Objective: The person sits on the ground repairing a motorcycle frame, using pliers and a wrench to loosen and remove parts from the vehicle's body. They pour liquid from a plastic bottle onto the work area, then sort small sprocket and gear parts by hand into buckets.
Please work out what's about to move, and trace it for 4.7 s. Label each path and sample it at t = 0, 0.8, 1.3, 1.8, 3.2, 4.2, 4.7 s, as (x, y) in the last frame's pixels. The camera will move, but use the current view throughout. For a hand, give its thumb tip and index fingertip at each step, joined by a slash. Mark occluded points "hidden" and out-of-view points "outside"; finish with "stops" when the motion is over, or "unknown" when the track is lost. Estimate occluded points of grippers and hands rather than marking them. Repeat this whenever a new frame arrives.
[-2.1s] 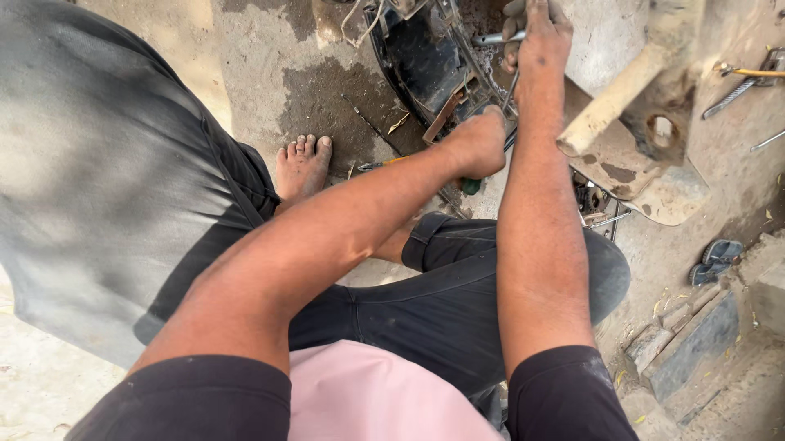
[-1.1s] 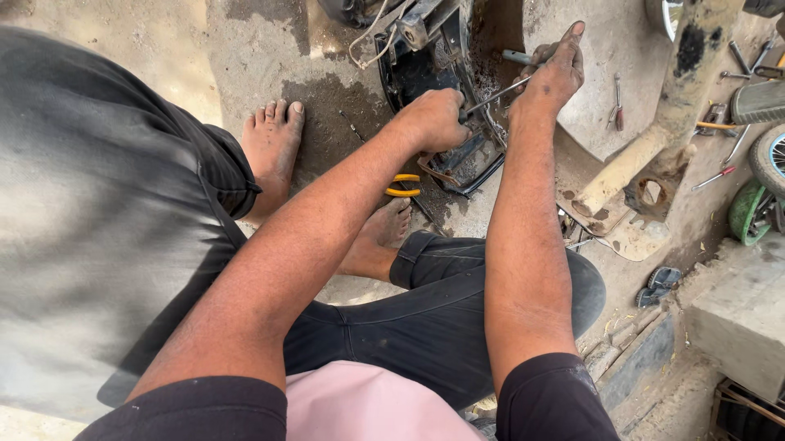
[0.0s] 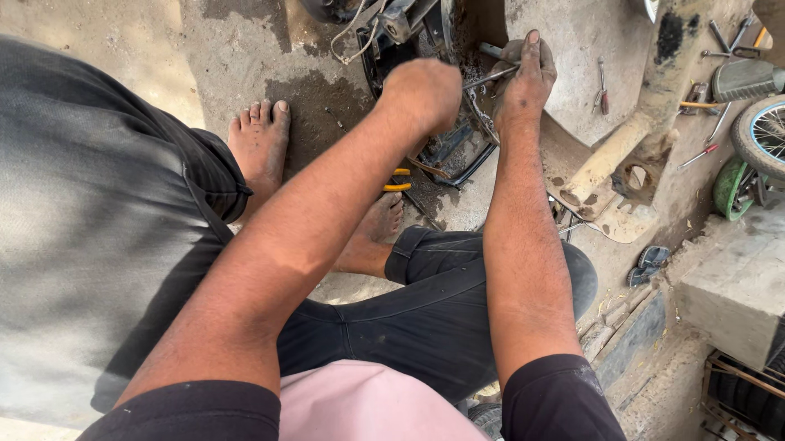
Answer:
yellow-handled pliers: (395, 180) (395, 180) (395, 180) (387, 177) (550, 119) (524, 107) (507, 97)
metal tube socket wrench: (495, 51) (505, 53) (512, 54) stops
right hand: (538, 27)/(515, 46) (564, 113)/(556, 116) (402, 187)/(413, 175) (368, 191)/(382, 170) (496, 124)/(499, 134) (492, 114)/(498, 118) (468, 114)/(481, 123)

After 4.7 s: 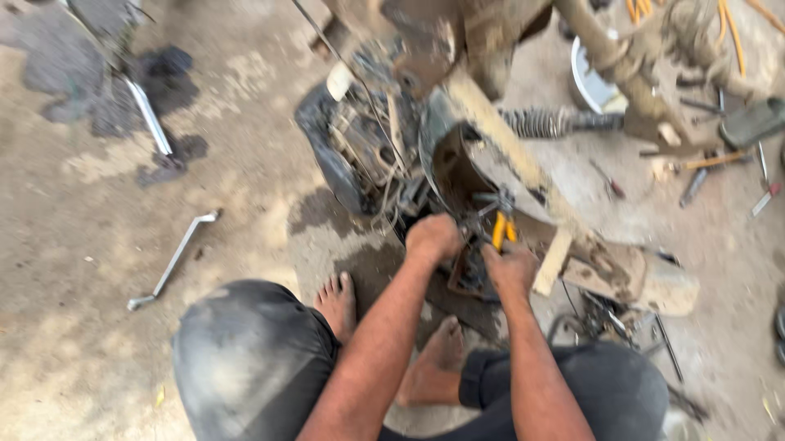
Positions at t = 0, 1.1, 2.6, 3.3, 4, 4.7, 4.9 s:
yellow-handled pliers: (504, 224) (506, 231) (509, 233) (528, 249) stops
green-handled screwdriver: (478, 216) (479, 217) (477, 220) (466, 226) (496, 276) stops
left hand: (463, 231)/(447, 233) (459, 230)/(443, 235) (459, 229)/(441, 235) (453, 246)/(444, 245) (497, 272)/(486, 268) (470, 254)/(462, 245) (454, 237)/(444, 226)
right hand: (486, 241)/(501, 244) (483, 239)/(503, 235) (478, 238)/(494, 245) (503, 180)/(493, 192) (474, 185)/(489, 183) (474, 184)/(481, 191) (474, 186)/(483, 187)

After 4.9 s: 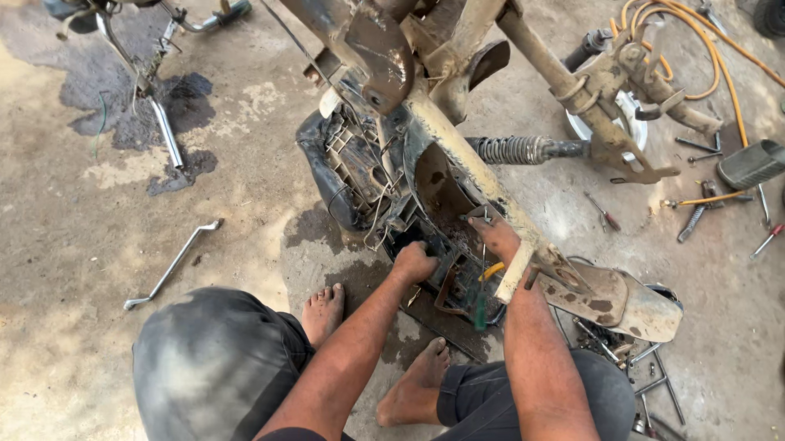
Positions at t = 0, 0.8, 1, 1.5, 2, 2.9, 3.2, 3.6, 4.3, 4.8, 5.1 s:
green-handled screwdriver: (481, 294) (471, 286) (456, 283) (431, 270) (447, 289) (515, 304) (498, 299) (477, 293) (451, 291) (510, 297) (482, 290)
left hand: (442, 256)/(433, 245) (454, 234)/(430, 210) (454, 235)/(434, 210) (451, 237)/(434, 215) (439, 238)/(440, 226) (454, 252)/(439, 246) (468, 255)/(457, 249) (452, 256)/(440, 252) (442, 245)/(433, 229) (443, 252)/(434, 232) (442, 253)/(433, 234)
right hand: (462, 208)/(472, 210) (496, 204)/(490, 210) (485, 204)/(485, 207) (482, 212)/(479, 211) (471, 204)/(470, 212) (451, 200)/(457, 194) (466, 204)/(471, 192) (485, 207)/(479, 208) (476, 207)/(465, 209) (459, 215)/(462, 214) (483, 196)/(478, 201)

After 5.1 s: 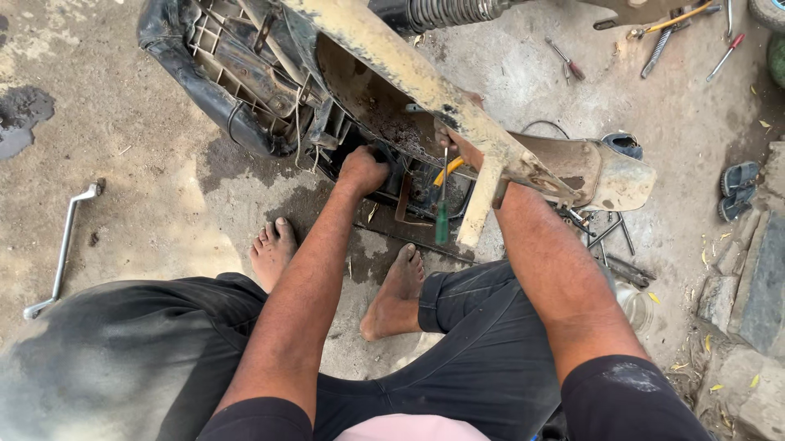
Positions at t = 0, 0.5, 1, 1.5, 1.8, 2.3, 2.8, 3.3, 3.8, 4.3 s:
green-handled screwdriver: (443, 202) (409, 197) (347, 151) (382, 201) (400, 200) (425, 203) (429, 219) (429, 219) (429, 219) (403, 262)
plastic bottle with blue cap: hidden hidden hidden hidden hidden hidden hidden (556, 440) (556, 440) (532, 419)
left hand: (392, 160)/(376, 138) (384, 154)/(377, 134) (382, 159)/(373, 139) (386, 145)/(374, 136) (380, 145)/(372, 140) (386, 150)/(375, 134) (379, 154)/(364, 131) (375, 174)/(371, 148) (411, 178)/(410, 161) (400, 230)/(398, 225)
right hand: (427, 78)/(422, 86) (440, 94)/(420, 96) (434, 94)/(417, 97) (409, 102)/(403, 115) (427, 102)/(420, 106) (403, 93)/(406, 87) (438, 95)/(454, 77) (530, 277)/(523, 277) (431, 369)/(434, 372) (470, 388)/(502, 390)

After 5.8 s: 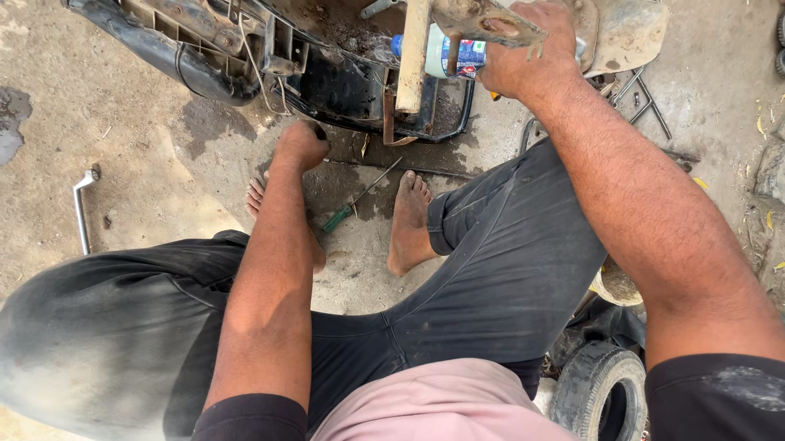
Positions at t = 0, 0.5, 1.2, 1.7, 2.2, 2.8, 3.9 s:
plastic bottle with blue cap: (464, 54) (464, 52) (717, 93) (581, 306) (548, 317) stops
left hand: (328, 144)/(327, 135) (331, 143)/(331, 134) (336, 147)/(329, 138) (339, 149)/(338, 143) (361, 146)/(343, 137) (423, 142)/(411, 133) (349, 189)/(349, 181)
right hand: (473, 55)/(482, 29) (479, 60)/(502, 31) (651, 133)/(707, 105) (553, 292)/(580, 302) (457, 298)/(468, 294) (459, 265)/(461, 261) (457, 231)/(446, 227)

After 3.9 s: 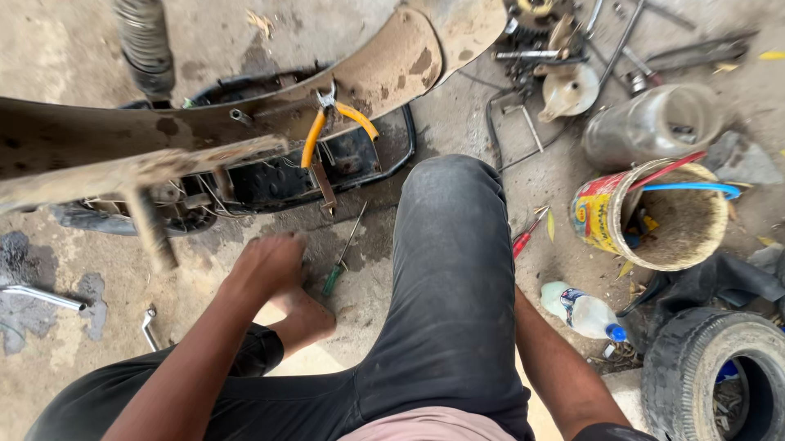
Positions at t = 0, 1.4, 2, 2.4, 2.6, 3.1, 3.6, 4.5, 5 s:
left hand: (303, 264)/(303, 256) (427, 382)/(420, 366) (412, 200)/(408, 199) (431, 220)/(417, 207) (410, 377)/(410, 355) (393, 190)/(387, 202) (423, 50)/(414, 84) outside outside
right hand: (450, 249)/(444, 245) (437, 239)/(450, 240) (503, 283)/(507, 293) (570, 378)/(568, 394) (601, 440)/outside outside outside outside outside

